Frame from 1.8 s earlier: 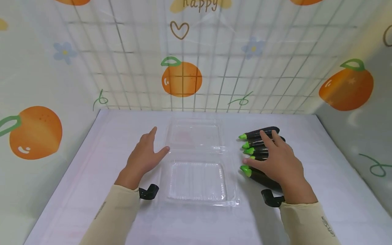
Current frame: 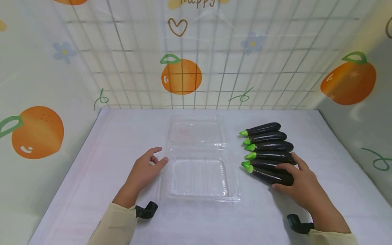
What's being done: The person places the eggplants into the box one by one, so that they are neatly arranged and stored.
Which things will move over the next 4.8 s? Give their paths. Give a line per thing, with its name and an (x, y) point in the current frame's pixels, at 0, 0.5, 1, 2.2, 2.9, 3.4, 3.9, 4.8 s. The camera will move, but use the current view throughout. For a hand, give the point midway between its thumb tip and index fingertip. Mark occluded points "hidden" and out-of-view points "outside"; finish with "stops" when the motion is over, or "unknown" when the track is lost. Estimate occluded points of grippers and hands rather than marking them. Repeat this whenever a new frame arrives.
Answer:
dark purple eggplant with green stem: (271, 176) (271, 176) (272, 175) (268, 163) (234, 152) (207, 154) (199, 156) (197, 163)
right hand: (282, 174) (284, 178) (287, 178) (286, 164) (253, 155) (229, 155) (220, 157) (218, 162)

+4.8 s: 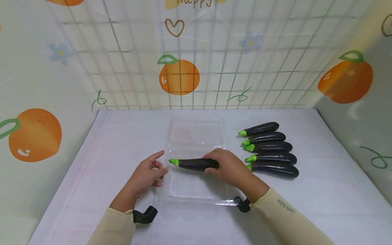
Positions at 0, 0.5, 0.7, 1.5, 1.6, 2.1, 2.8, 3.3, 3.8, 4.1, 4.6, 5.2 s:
dark purple eggplant with green stem: (274, 168) (274, 168) (274, 168) (274, 168) (274, 168) (274, 168) (284, 169) (285, 169) (285, 167) (284, 166) (274, 158) (236, 155)
right hand: (217, 163) (217, 163) (217, 163) (265, 158) (274, 160) (301, 170) (288, 168) (285, 170) (286, 167) (284, 165) (272, 157) (243, 155)

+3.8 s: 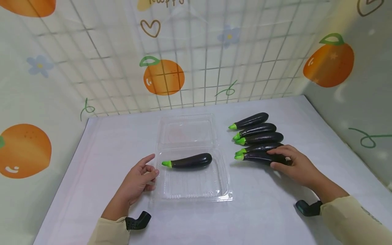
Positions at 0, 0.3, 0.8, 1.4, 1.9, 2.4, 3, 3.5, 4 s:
dark purple eggplant with green stem: (262, 157) (258, 155) (243, 147) (210, 148) (191, 165) (188, 167) (187, 172) (187, 173) (188, 176)
right hand: (277, 157) (274, 155) (261, 148) (231, 150) (209, 164) (207, 167) (206, 171) (206, 171) (207, 175)

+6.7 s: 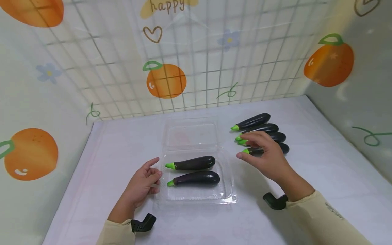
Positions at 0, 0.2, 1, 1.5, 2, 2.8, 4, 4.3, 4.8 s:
right hand: (249, 145) (249, 145) (258, 145) (269, 144) (278, 143) (282, 145) (282, 148) stops

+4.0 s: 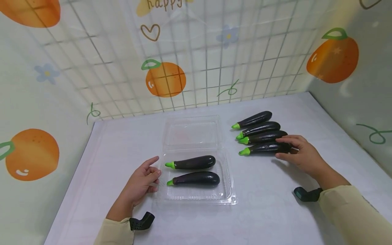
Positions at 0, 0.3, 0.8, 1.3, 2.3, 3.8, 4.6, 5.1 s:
dark purple eggplant with green stem: (266, 148) (266, 148) (265, 150) (261, 146) (249, 142) (203, 161) (192, 181) (193, 188)
right hand: (283, 147) (284, 147) (284, 149) (280, 148) (272, 144) (231, 163) (217, 180) (216, 186)

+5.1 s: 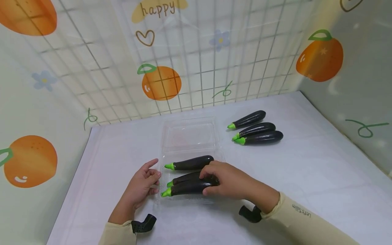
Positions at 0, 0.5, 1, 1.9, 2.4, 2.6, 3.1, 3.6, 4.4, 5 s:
dark purple eggplant with green stem: (261, 138) (261, 138) (261, 138) (261, 138) (261, 138) (261, 138) (261, 138) (261, 136) (261, 131) (258, 126)
right hand: (214, 184) (214, 187) (214, 176) (252, 143) (275, 134) (280, 132) (281, 132) (276, 134) (279, 131) (277, 128)

